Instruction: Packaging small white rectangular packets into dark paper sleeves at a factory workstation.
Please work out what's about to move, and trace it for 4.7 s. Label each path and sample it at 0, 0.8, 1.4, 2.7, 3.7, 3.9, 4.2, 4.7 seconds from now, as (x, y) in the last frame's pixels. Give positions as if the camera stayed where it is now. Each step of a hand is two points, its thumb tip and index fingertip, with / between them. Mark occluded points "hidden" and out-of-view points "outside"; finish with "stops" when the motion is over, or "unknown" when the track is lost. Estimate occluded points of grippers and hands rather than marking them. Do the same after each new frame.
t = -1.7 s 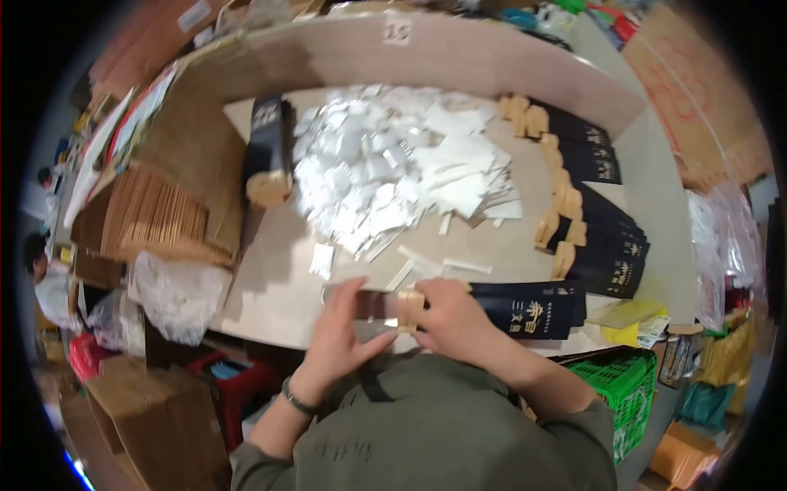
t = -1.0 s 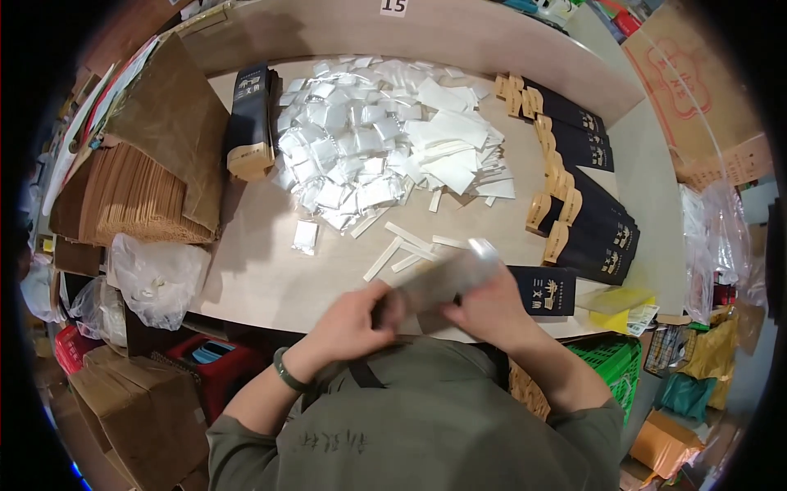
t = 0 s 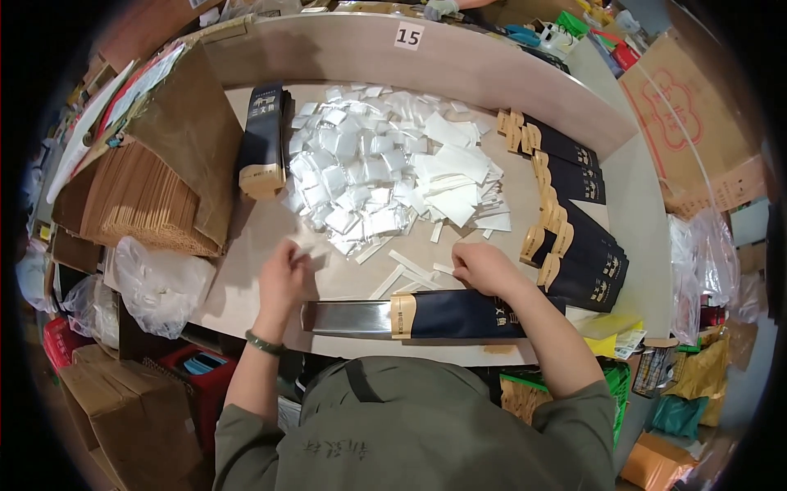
metal scoop tray: (348, 318) (348, 318) (348, 318) (348, 318) (394, 297) (382, 326) (371, 320) (371, 320)
dark paper sleeve: (461, 314) (461, 314) (461, 314) (498, 312) (592, 262) stops
dark paper sleeve: hidden hidden hidden hidden (513, 306) (500, 302) (466, 311) (466, 311)
small white square packet: (310, 248) (336, 310) (336, 310) hidden hidden hidden hidden hidden
left hand: (307, 264)/(296, 252) (157, 188)/(150, 175) (134, 231)/(136, 225) (375, 340)/(363, 281) (367, 331)/(359, 302) (351, 350)/(353, 309) (378, 273)/(376, 243) (384, 235)/(385, 231)
right hand: (456, 280)/(463, 269) (459, 225)/(463, 224) (357, 317)/(345, 304) (408, 331)/(402, 309) (432, 310)/(449, 315) (420, 311)/(431, 316) (406, 268)/(414, 266) (442, 151)/(449, 149)

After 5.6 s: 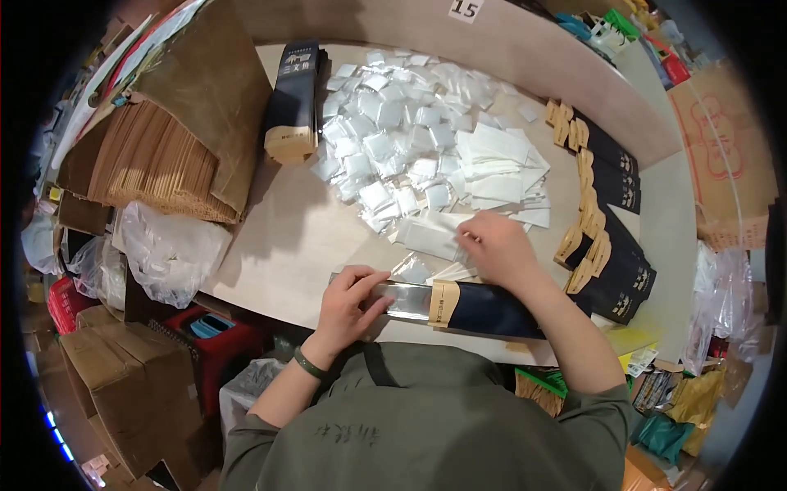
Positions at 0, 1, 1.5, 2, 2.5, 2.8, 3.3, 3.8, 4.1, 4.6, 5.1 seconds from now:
metal scoop tray: (401, 300) (378, 295) (378, 295) (378, 295) (413, 285) (410, 272) (405, 274) (431, 262) (495, 327) (430, 271) (383, 300)
dark paper sleeve: (489, 309) (489, 309) (523, 307) (534, 322) (608, 293) (605, 233) (614, 213) stops
dark paper sleeve: hidden hidden hidden hidden (517, 315) (517, 315) (517, 315) (517, 315) (551, 316) (543, 314) (479, 324)
pile of dark paper sleeves: (611, 255) (611, 255) (611, 255) (611, 255) (607, 259) (606, 210) (625, 177) (616, 180) stops
pair of wooden chopsticks: hidden (148, 146) (363, 300) hidden hidden hidden hidden hidden hidden hidden hidden
left hand: (387, 301)/(390, 278) (148, 182)/(152, 175) (314, 300)/(315, 298) (422, 318)/(422, 281) (363, 305)/(353, 274) (371, 308)/(353, 276) (365, 308)/(347, 279) (403, 331)/(408, 297) (427, 354)/(434, 334) (386, 304)/(386, 270) (402, 266)/(402, 234)
right hand: (461, 240)/(462, 233) (398, 291)/(401, 290) (438, 332)/(443, 309) (431, 317)/(429, 291) (595, 288)/(620, 235) (608, 249)/(614, 189) (567, 133)/(575, 118) (529, 255)/(521, 218) (463, 330)/(477, 291) (449, 293)/(461, 296) (430, 264)/(437, 263)

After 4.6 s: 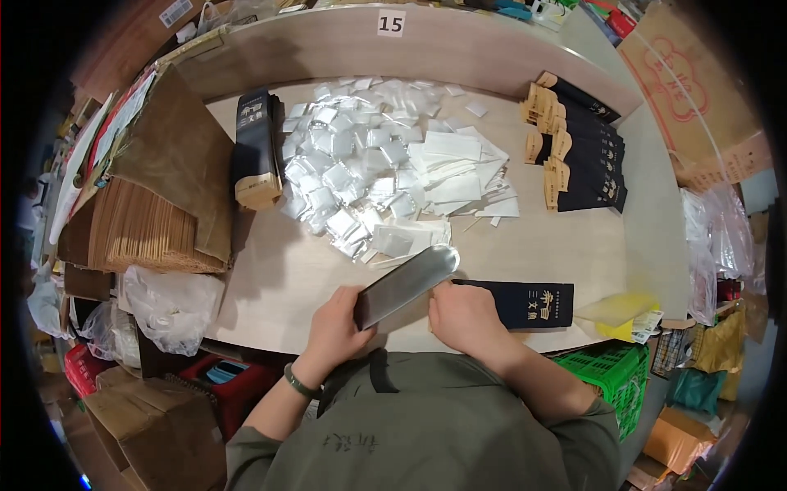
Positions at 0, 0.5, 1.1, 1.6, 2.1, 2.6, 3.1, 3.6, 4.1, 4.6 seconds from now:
metal scoop tray: (406, 285) (369, 321) (369, 321) (377, 321) (342, 327) (342, 327) (342, 327) (403, 291) (413, 290) (379, 316)
dark paper sleeve: (514, 304) (421, 329) (421, 329) (421, 329) (421, 329) (471, 308) (493, 306) (561, 251) (587, 218) (587, 218)
dark paper sleeve: hidden hidden hidden hidden hidden hidden hidden (484, 310) (527, 308) (502, 302)
small white square packet: hidden hidden (318, 275) (367, 319) hidden hidden hidden hidden hidden hidden
pair of wooden chopsticks: hidden hidden hidden hidden hidden (262, 290) (371, 294) hidden hidden hidden
left hand: (372, 324)/(364, 292) (378, 286)/(371, 256) (308, 272)/(308, 266) (358, 326)/(345, 332) (154, 205)/(153, 198) (235, 327)/(238, 330) (353, 302)/(350, 293) (360, 320)/(348, 296) (383, 337)/(378, 319) (367, 329)/(364, 289)
right hand: (428, 302)/(441, 302) (403, 279)/(411, 276) (423, 244)/(424, 239) (421, 233)/(427, 232) (385, 328)/(386, 323) (405, 337)/(407, 318) (407, 329)/(408, 306) (477, 276)/(492, 272) (436, 315)/(456, 306) (405, 292)/(412, 291)

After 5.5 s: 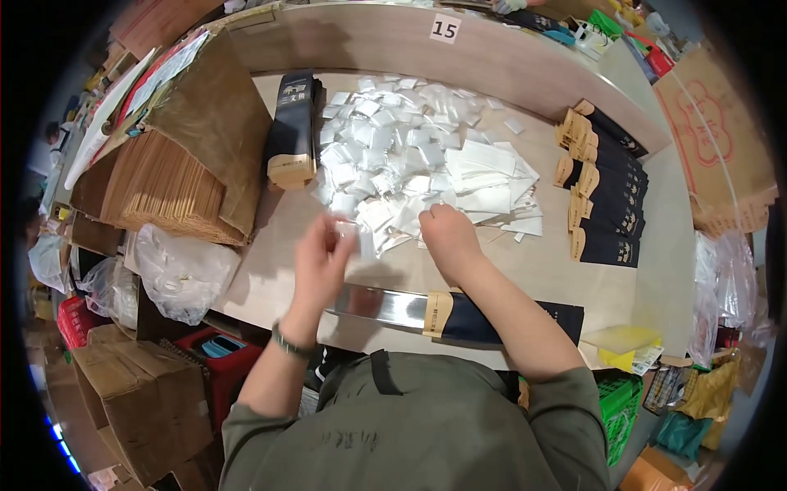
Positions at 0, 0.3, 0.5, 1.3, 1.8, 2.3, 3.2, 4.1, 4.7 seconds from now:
metal scoop tray: (381, 306) (381, 306) (381, 306) (381, 306) (381, 306) (390, 265) (394, 316) (381, 305) (381, 305)
dark paper sleeve: (472, 318) (472, 318) (472, 318) (518, 320) (510, 317) (615, 280) (596, 272) stops
dark paper sleeve: hidden hidden hidden hidden hidden (514, 321) (513, 311) (488, 315) (488, 315)
small white square packet: (357, 241) (363, 306) (363, 306) hidden hidden hidden hidden hidden hidden
small white square packet: hidden (339, 233) (339, 233) (339, 233) (339, 233) (339, 233) (339, 233) (352, 290) (373, 307)
pair of wooden chopsticks: hidden hidden hidden (355, 309) (403, 297) hidden hidden hidden hidden
left hand: (354, 241)/(352, 234) (344, 295)/(335, 278) (197, 190)/(193, 182) (295, 310)/(298, 305) (400, 297)/(397, 279) (375, 317)/(360, 296) (391, 337)/(397, 293) (337, 290)/(339, 284) (178, 181)/(179, 175)
right hand: (428, 228)/(431, 226) (429, 221)/(436, 224) (399, 284)/(401, 279) (439, 338)/(446, 317) (426, 322)/(426, 297) (532, 278)/(548, 268) (423, 303)/(425, 299) (467, 238)/(466, 231) (417, 262)/(418, 259)

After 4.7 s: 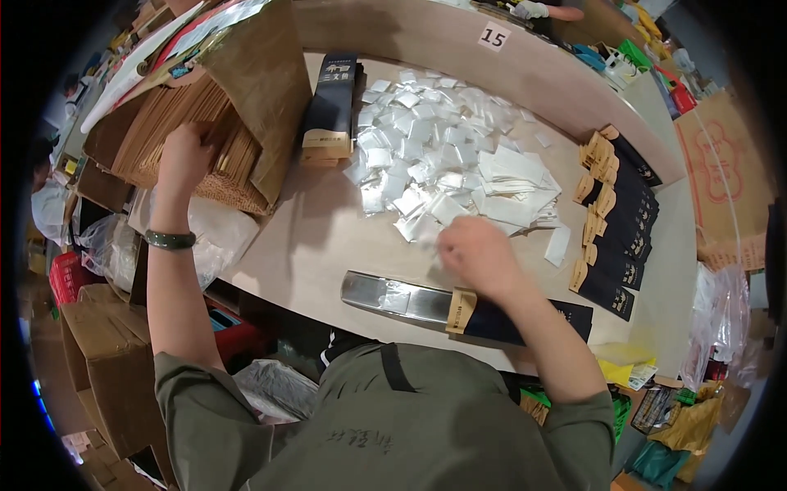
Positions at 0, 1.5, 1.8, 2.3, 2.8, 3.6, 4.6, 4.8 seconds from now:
metal scoop tray: (396, 300) (396, 300) (416, 256) (437, 282) (415, 306) stops
dark paper sleeve: (498, 320) (528, 331) (622, 298) (603, 292) (603, 292) (603, 292) hidden hidden
dark paper sleeve: hidden hidden (531, 321) (549, 332) (506, 329) stops
clear plastic bag: (216, 241) (216, 241) (216, 241) (216, 241) (216, 241) (151, 218) (577, 263) (583, 258)
heap of wrapped toothpicks: hidden hidden hidden hidden hidden (220, 250) (530, 274) (531, 269)
left hand: (210, 138)/(211, 133) (420, 320)/(425, 265) (386, 296)/(378, 276) (405, 314)/(402, 289) (380, 303)/(376, 256) (127, 144)/(138, 120) (487, 279)/(495, 266) (496, 272)/(498, 264)
right hand: (445, 257)/(446, 254) (448, 324)/(443, 295) (554, 280)/(566, 277) (469, 317)/(490, 320) (478, 277)/(482, 267) (482, 250)/(478, 240) (621, 235)/(611, 238) (631, 225)/(621, 226)

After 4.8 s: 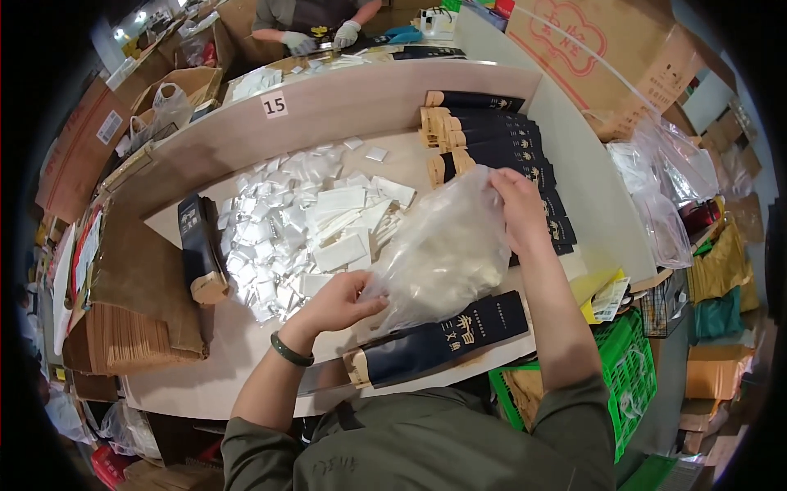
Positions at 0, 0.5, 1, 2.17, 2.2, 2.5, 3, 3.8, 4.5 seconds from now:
clear plastic bag: (443, 252) (433, 290) (445, 282) (418, 257) (417, 252) (395, 244) (403, 225) (459, 170) (497, 181)
heap of wrapped toothpicks: (445, 268) (454, 270) (450, 277) (439, 260) (439, 257) (419, 255) (428, 282) (413, 265) (413, 265)
left hand: (383, 308)/(386, 298) (418, 239)/(429, 230) (384, 247)/(390, 240) (392, 314)/(353, 250) (395, 312)/(355, 247) (397, 290)/(353, 234) (395, 295)/(357, 232) (395, 297)/(359, 235) (408, 289)/(366, 230)
right hand: (492, 173)/(483, 182) (477, 223)/(481, 232) (472, 234)/(477, 234) (417, 169)/(432, 180) (411, 166)/(426, 179) (381, 142)/(407, 155) (360, 114)/(387, 114) (512, 41)/(510, 52) (587, 30)/(581, 41)

